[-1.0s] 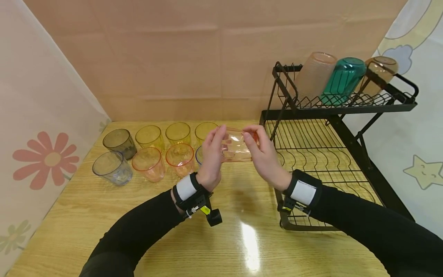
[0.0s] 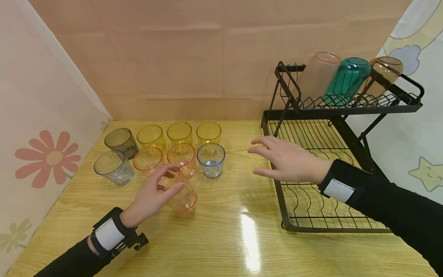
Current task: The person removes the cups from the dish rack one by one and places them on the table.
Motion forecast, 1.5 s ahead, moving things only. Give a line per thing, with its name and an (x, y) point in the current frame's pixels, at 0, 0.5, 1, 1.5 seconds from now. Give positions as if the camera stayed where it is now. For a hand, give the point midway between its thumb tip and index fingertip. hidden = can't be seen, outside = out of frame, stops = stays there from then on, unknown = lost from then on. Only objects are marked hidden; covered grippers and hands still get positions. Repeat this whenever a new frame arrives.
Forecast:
clear pink cup: (179, 192) (135, 195) (118, 195) (118, 194)
left hand: (183, 177) (141, 184) (125, 185) (123, 186)
right hand: (254, 162) (260, 153) (264, 139) (270, 121)

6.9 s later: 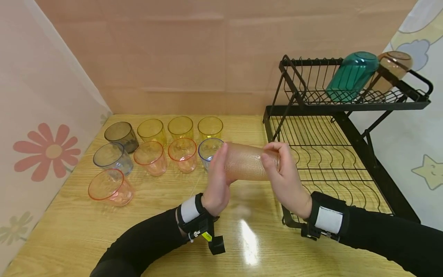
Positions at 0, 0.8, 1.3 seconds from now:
frosted peach tumbler: (248, 162) (177, 188) hidden
left hand: (234, 146) (178, 170) unknown

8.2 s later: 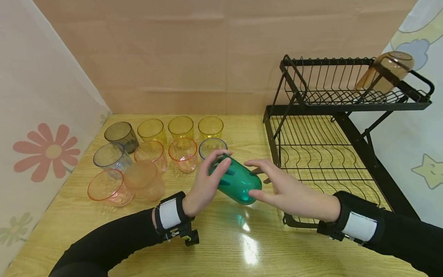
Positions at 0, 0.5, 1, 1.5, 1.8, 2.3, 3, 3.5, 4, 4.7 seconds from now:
teal green tumbler: (237, 181) (209, 191) (188, 186) (186, 186) (184, 184) (185, 184) (184, 191) stops
left hand: (233, 157) (218, 177) (198, 175) (197, 175) (196, 174) (194, 175) (211, 159) (246, 139) (284, 122) unknown
right hand: (251, 178) (266, 189) (281, 174) (300, 155) (311, 147) (332, 130) (364, 95) (373, 72) (384, 51) unknown

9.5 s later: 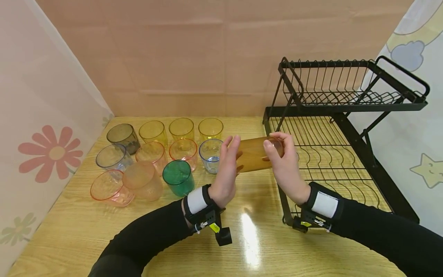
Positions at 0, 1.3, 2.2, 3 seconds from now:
amber brown tumbler: (257, 155) (236, 191) (218, 177) (217, 176)
left hand: (239, 136) (246, 174) (230, 179) unknown
right hand: (272, 139) (260, 183) (276, 172) unknown

